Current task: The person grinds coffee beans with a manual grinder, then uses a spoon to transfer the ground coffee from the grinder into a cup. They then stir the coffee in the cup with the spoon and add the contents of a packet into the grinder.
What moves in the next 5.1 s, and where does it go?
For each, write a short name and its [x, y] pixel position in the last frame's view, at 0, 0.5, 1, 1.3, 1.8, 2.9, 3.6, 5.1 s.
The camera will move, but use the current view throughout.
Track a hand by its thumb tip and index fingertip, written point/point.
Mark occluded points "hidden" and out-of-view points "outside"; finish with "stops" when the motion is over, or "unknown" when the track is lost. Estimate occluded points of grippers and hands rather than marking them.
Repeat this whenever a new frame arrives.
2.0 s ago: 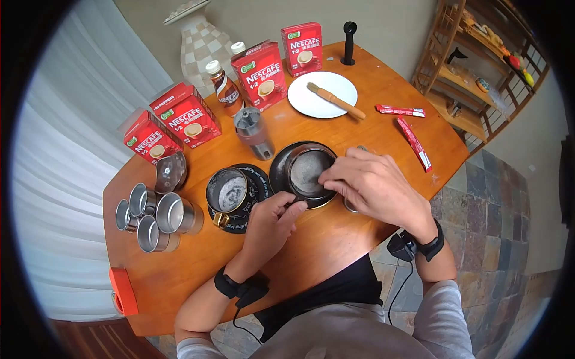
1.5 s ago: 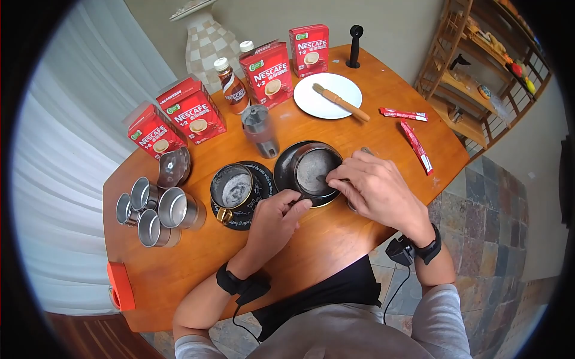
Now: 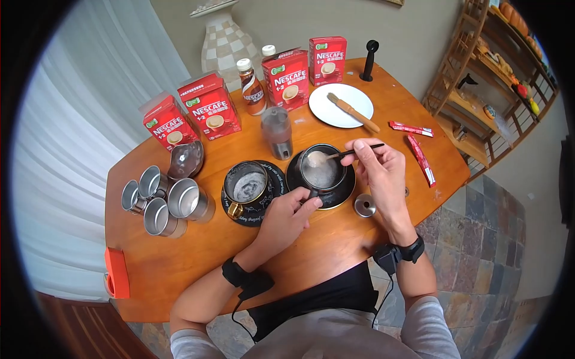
small spoon with black handle: [343, 153] [272, 177] [260, 184] [278, 172] [313, 150] [335, 176] [335, 177] hidden
left hand: [317, 201]/[316, 206] [307, 206]/[310, 207] [312, 205]/[310, 187] [311, 205]/[309, 186] [318, 202]/[315, 207] stops
right hand: [356, 142]/[345, 148] [276, 180]/[273, 172] [268, 194]/[266, 188] [265, 194]/[262, 189] [320, 151]/[317, 146] [336, 169]/[341, 156] [334, 175]/[340, 160] [325, 159]/[326, 158]

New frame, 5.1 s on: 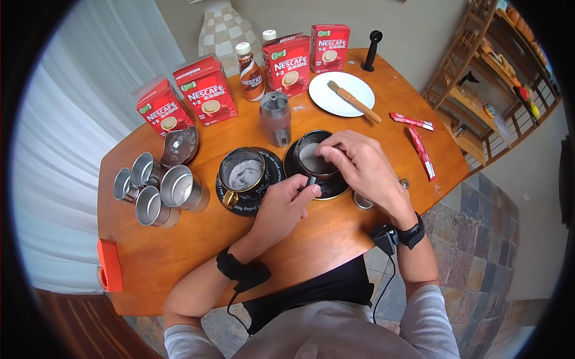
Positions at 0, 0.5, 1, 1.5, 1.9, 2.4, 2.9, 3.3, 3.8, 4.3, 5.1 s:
small spoon with black handle: hidden hidden hidden [330, 126] [323, 138] [323, 143] [325, 144] [323, 145] hidden hidden [332, 135]
plain black cup: [316, 156] [320, 157] [320, 156] [317, 156] [319, 155] [319, 155] [319, 155] [319, 155] [325, 141] stops
plain black saucer with gold rim: [318, 170] [318, 170] [318, 170] [318, 170] [318, 170] [318, 170] [318, 170] [322, 170] [326, 154] stops
black cup with gold handle: [243, 172] [243, 172] [243, 172] [243, 172] [243, 172] [245, 172] [231, 142] stops
black saucer with white lettering: [251, 182] [251, 182] [251, 182] [251, 182] [251, 182] [251, 180] [235, 156] stops
steel manual coffee grinder with brown band: [276, 119] [276, 119] [276, 119] [276, 119] [276, 119] [276, 119] [276, 119] [276, 119] [276, 119] [276, 119] [272, 145]
left hand: [315, 188]/[315, 194] [312, 185]/[314, 194] [311, 183]/[311, 191] [308, 187]/[305, 188] [308, 199]/[292, 180] [275, 211]/[268, 198] [237, 193]/[227, 193] [309, 203]/[292, 197] [323, 184]/[306, 183] [286, 120]/[259, 99] [294, 151]/[271, 127]
right hand: [327, 147]/[328, 146] [317, 128]/[318, 131] [324, 131]/[324, 132] [323, 128]/[326, 128] [324, 111]/[329, 108] [320, 114]/[324, 113] [320, 116]/[325, 117] [322, 115]/[326, 116] [330, 109]/[334, 110] [327, 110]/[333, 114] [327, 111]/[333, 116]

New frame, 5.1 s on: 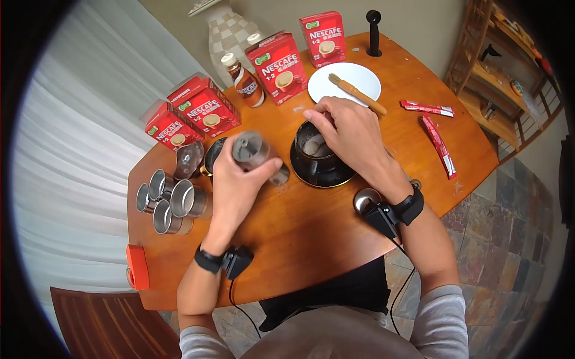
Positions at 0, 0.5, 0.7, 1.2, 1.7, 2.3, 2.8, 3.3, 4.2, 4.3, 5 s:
small spoon with black handle: [320, 139] [322, 141] [322, 142] [321, 140] [326, 138] [328, 133] [329, 132] [328, 133] [331, 136] stops
steel manual coffee grinder with brown band: [258, 157] [277, 193] [279, 194] [279, 199] [280, 197] [279, 197] [278, 197] [278, 197] hidden hidden hidden
left hand: [279, 161]/[256, 139] [303, 209]/[280, 178] stops
right hand: [309, 114]/[320, 117] [310, 114]/[322, 115] [314, 109]/[325, 112] [314, 111]/[325, 114] [323, 105]/[336, 110] [327, 108]/[334, 103] [330, 104]/[335, 100] [327, 105]/[335, 105] [327, 100]/[337, 102] [329, 101]/[337, 102] [323, 107]/[331, 105]

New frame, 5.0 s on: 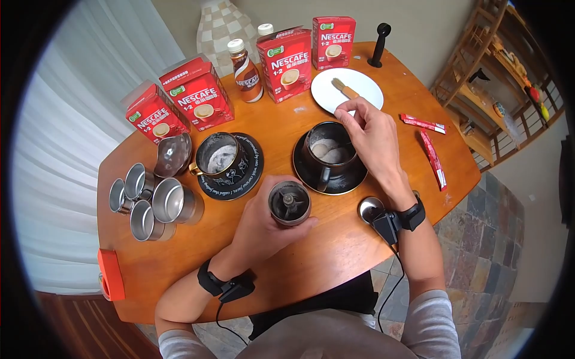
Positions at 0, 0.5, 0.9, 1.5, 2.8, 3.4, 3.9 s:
small spoon with black handle: [341, 145] [341, 146] [335, 138] [338, 127] [341, 125] [340, 129] [350, 135]
right hand: [339, 112]/[344, 111] [337, 110]/[341, 115] [335, 112]/[340, 120] [341, 106]/[342, 119] [344, 100]/[344, 118] [339, 108]/[345, 122] [350, 129]/[357, 132]

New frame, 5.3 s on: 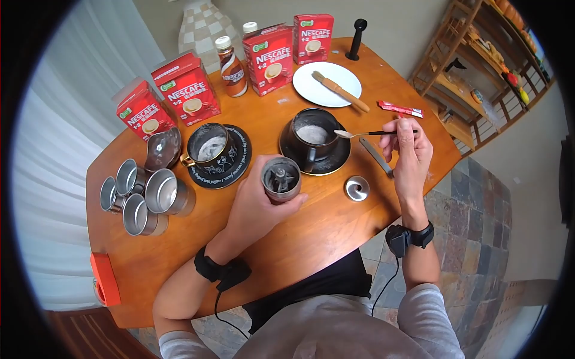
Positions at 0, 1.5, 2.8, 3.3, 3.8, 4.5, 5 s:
small spoon with black handle: [370, 133] [354, 128] [295, 110] [214, 136] [214, 145] stops
right hand: [404, 120]/[384, 128] [388, 113]/[368, 123] [316, 91]/[308, 100] [216, 127]/[220, 127] [292, 92]/[295, 88] [327, 110]/[327, 110] [325, 108]/[327, 111]

